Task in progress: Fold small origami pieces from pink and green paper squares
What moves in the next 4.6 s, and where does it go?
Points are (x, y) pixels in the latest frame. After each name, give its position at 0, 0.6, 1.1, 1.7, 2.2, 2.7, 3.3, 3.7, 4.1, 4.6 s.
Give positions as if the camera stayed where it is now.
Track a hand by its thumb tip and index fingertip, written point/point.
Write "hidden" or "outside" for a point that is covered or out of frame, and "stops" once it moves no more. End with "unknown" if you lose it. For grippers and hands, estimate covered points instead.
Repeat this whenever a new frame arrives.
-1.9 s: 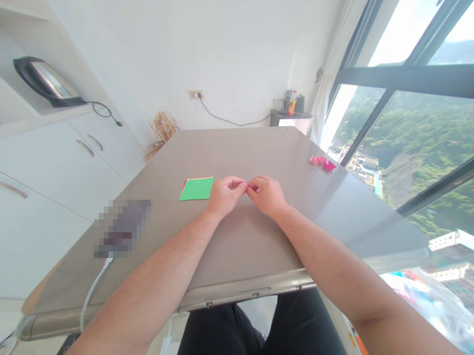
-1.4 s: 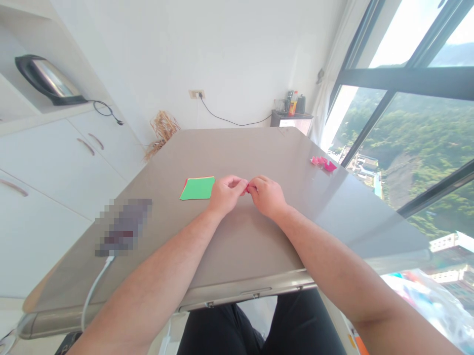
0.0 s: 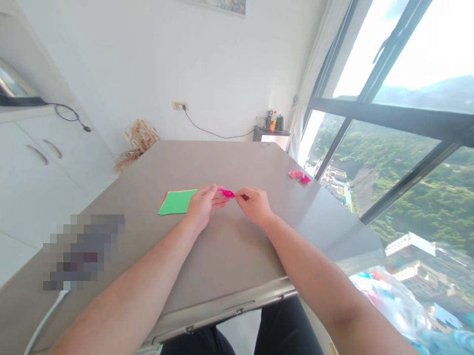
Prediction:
small folded pink origami piece: (228, 194) (302, 179) (302, 180) (299, 180) hidden hidden hidden hidden hidden hidden
left hand: (219, 184)/(223, 189) (234, 199)/(233, 203) (231, 200)/(230, 204) (230, 200)/(229, 204) (231, 201)/(230, 205) (231, 204)/(229, 207) (216, 196)/(219, 200) (179, 191)/(182, 193) stops
right hand: (241, 196)/(235, 197) (308, 184)/(303, 184) (306, 182)/(302, 184) (304, 183)/(300, 184) (295, 183)/(291, 186) (229, 205)/(228, 206) (228, 204)/(234, 210) (196, 212)/(195, 203) (192, 214)/(194, 208) (194, 206)/(198, 211)

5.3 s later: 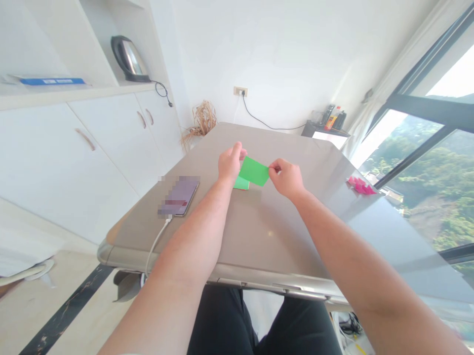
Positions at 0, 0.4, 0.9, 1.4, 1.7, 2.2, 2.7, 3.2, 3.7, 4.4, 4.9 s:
green paper square: (254, 172) (289, 185) (291, 183) (291, 177) (298, 176) (296, 180) stops
left hand: (239, 142)/(247, 154) (285, 181)/(281, 182) (282, 180)/(280, 178) (281, 180)/(279, 175) (279, 167)/(278, 168) (283, 175)/(275, 175) stops
right hand: (274, 170)/(270, 171) (302, 182)/(303, 182) (299, 184)/(298, 179) (295, 190)/(295, 187) (302, 180)/(306, 185) (300, 181)/(304, 187) stops

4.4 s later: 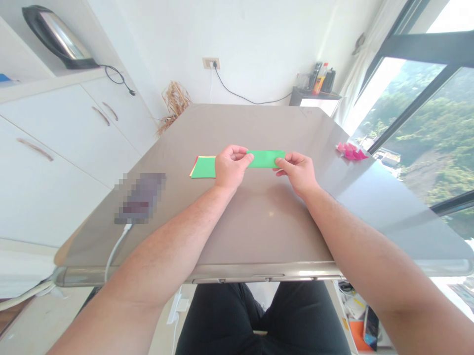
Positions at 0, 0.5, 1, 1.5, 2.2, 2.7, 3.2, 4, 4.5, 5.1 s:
green paper square: (266, 160) (265, 159) (266, 160) (266, 159) (280, 188) (274, 180) (274, 180) (270, 189) (268, 177) (266, 177)
left hand: (253, 155)/(247, 153) (253, 155)/(247, 153) (252, 155)/(246, 153) (252, 155)/(246, 153) (271, 174)/(269, 158) (266, 164)/(266, 158) (267, 163)/(267, 160) (269, 169)/(268, 167) (262, 161)/(259, 156) (263, 159)/(260, 163)
right hand: (275, 160)/(282, 166) (275, 160)/(281, 166) (275, 160)/(282, 166) (275, 161)/(281, 166) (269, 174)/(274, 176) (269, 164)/(275, 168) (269, 164)/(275, 168) (268, 169)/(273, 172) (274, 160)/(277, 164) (272, 160)/(275, 165)

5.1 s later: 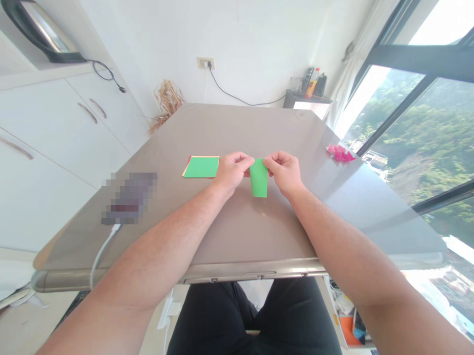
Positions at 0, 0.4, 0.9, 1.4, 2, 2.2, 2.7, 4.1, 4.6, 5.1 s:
green paper square: (258, 177) (260, 177) (259, 174) (261, 172) (267, 166) (264, 168) (273, 164) (257, 172) (258, 177) (255, 173)
left hand: (256, 159)/(253, 164) (258, 159)/(254, 164) (262, 161)/(256, 169) (264, 167)/(258, 172) (263, 167)/(259, 174) (263, 168)/(259, 175) (261, 172)/(257, 179) (253, 167)/(253, 171) (252, 169)/(252, 174) (248, 167)/(246, 171)
right hand: (265, 161)/(268, 165) (265, 160)/(268, 164) (269, 158)/(273, 163) (271, 157)/(275, 160) (277, 155)/(280, 158) (276, 156)/(279, 159) (286, 152)/(288, 156) (259, 168)/(256, 169) (258, 169)/(260, 173) (263, 163)/(263, 163)

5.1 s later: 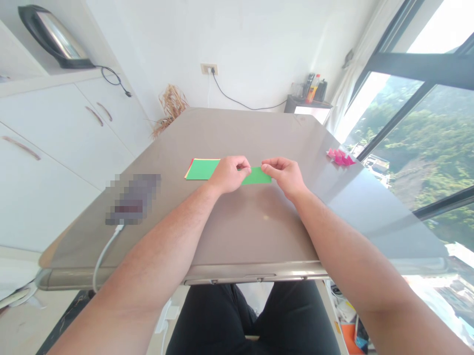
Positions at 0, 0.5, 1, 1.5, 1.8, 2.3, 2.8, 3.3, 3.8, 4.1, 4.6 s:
green paper square: (256, 176) (257, 177) (261, 179) (252, 183) (251, 182) (248, 182) (247, 182) (248, 182) stops
left hand: (249, 170)/(247, 174) (252, 171)/(251, 174) (242, 160)/(241, 164) (253, 176)/(254, 179) (252, 175)/(253, 178) (251, 173)/(252, 176) (250, 172)/(251, 174) (254, 173)/(252, 177) stops
right hand: (264, 166)/(264, 167) (264, 166)/(267, 171) (267, 168)/(271, 172) (260, 175)/(258, 175) (261, 173)/(259, 173) (259, 176)/(253, 173) (261, 181)/(254, 175) (257, 180)/(255, 173) (257, 180)/(259, 177) stops

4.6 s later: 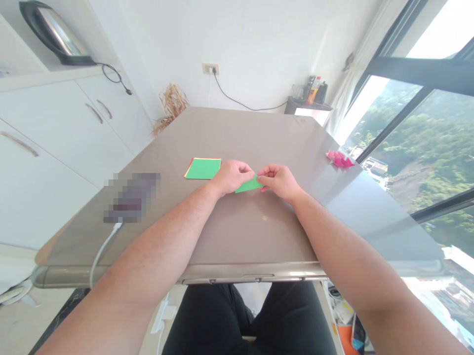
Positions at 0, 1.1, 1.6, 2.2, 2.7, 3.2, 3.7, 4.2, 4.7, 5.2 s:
right hand: (257, 181)/(258, 178) (258, 181)/(261, 182) (258, 181)/(261, 182) (259, 181)/(261, 184) (264, 183)/(265, 186) (259, 178)/(261, 180) (261, 179)/(261, 183) (265, 177)/(265, 180) (265, 177)/(265, 180) (259, 174)/(262, 179)

